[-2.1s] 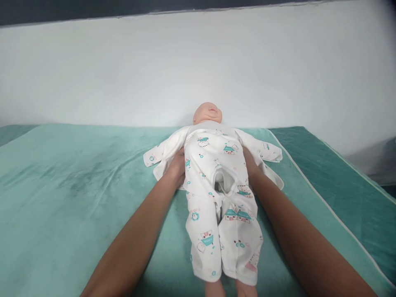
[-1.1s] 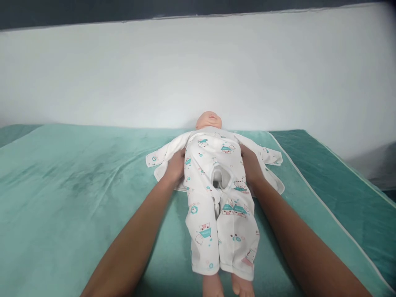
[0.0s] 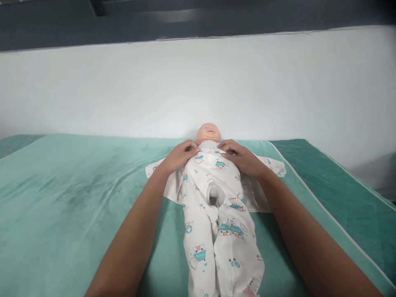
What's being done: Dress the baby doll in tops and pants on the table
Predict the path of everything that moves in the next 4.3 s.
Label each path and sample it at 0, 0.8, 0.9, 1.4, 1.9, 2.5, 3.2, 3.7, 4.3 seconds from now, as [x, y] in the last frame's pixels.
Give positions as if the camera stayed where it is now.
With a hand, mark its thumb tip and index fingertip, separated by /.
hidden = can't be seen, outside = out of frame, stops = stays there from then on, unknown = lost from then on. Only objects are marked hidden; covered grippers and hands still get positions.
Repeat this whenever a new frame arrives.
white printed baby pants: [218, 219] [219, 207] [219, 207] [223, 221] [219, 224] [221, 242] [226, 236] [226, 245] [223, 227]
left hand: [200, 149]/[197, 154] [196, 151]/[205, 146] [194, 157]/[202, 148] [185, 234]/[192, 223] outside outside outside outside outside/[196, 296]
right hand: [222, 155]/[224, 156] [225, 148]/[215, 145] [228, 153]/[219, 147] [258, 248]/[251, 223] [231, 293]/outside outside outside outside [257, 224]/[245, 211]

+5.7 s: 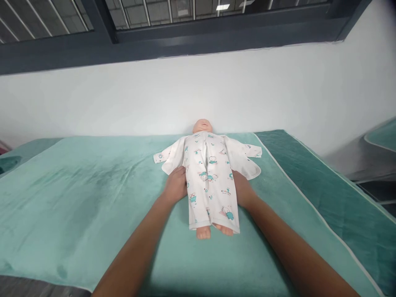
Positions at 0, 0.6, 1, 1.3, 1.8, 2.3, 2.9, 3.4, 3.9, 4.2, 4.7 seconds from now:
white printed baby top: [237, 153] [235, 154] [235, 157] [221, 149] [212, 153] [204, 153] [206, 157] stops
right hand: [221, 183]/[219, 183] [239, 171]/[236, 170] [246, 163]/[251, 167] [222, 164]/[225, 166] [214, 134]/[216, 140] [211, 135]/[208, 136] [210, 135]/[206, 134] [204, 131]/[202, 131] [202, 134]/[202, 133] [202, 136]/[203, 133] [203, 139]/[202, 133]

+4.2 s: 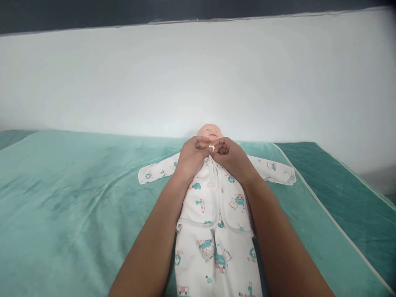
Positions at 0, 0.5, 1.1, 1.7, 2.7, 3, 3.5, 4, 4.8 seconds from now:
left hand: [213, 149]/[210, 142] [210, 153]/[212, 145] [204, 149]/[214, 147] [212, 169]/[214, 172] [216, 166]/[212, 169] [216, 166]/[212, 172] [214, 170]/[213, 165] [210, 170]/[209, 164] [213, 187]/[208, 192]
right hand: [211, 154]/[212, 148] [213, 158]/[211, 148] [220, 152]/[216, 154] [218, 175]/[224, 181] [216, 168]/[215, 167] [212, 176]/[215, 168] [214, 180]/[213, 171] [209, 181]/[211, 165] [224, 198]/[235, 208]

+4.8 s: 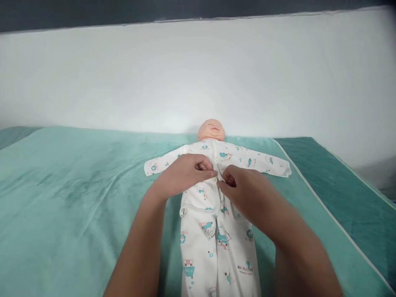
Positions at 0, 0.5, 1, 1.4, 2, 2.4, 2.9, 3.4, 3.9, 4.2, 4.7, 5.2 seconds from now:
left hand: [216, 173]/[211, 178] [219, 178]/[214, 183] [219, 172]/[214, 176] [221, 176]/[214, 177] [222, 180]/[215, 181] [219, 177]/[214, 174] [215, 184]/[213, 178] [214, 191]/[212, 191] [190, 218]/[192, 205] [184, 214]/[186, 212] [180, 226]/[181, 228] [153, 182]/[146, 167]
right hand: [226, 184]/[235, 191] [220, 171]/[230, 186] [217, 168]/[227, 184] [215, 166]/[222, 181] [218, 163]/[222, 177] [217, 162]/[223, 177] [216, 165]/[222, 179] [225, 165]/[229, 181] [242, 210]/[249, 219] [254, 229]/[251, 219] [262, 230]/[264, 236] [284, 202]/[281, 193]

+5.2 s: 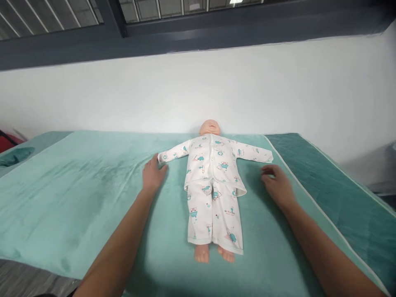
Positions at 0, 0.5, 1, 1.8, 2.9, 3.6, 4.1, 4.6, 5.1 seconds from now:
white printed baby pants: [213, 210] [213, 210] [213, 210] [213, 210] [213, 210] [213, 200] [213, 203] [212, 203] [214, 206]
left hand: [165, 166]/[159, 155] [158, 159]/[160, 149] stops
right hand: [263, 176]/[261, 171] [267, 156]/[270, 153] [274, 158]/[274, 154] [225, 150]/[222, 142] [202, 177]/[196, 165] [213, 242]/[211, 241] [207, 249]/[204, 255] [206, 255]/[193, 245] [236, 258]/[225, 242]

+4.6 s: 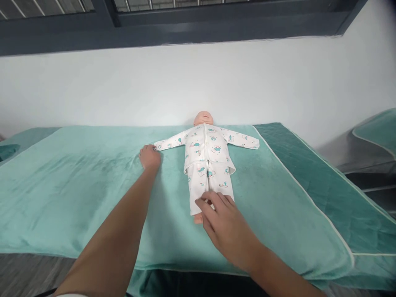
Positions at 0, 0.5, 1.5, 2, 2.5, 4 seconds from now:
right hand: [207, 214]/[196, 209] [230, 215]/[221, 204] [229, 218]/[225, 209] [224, 214]/[219, 209] [227, 220]/[222, 215] [214, 212]/[205, 203]

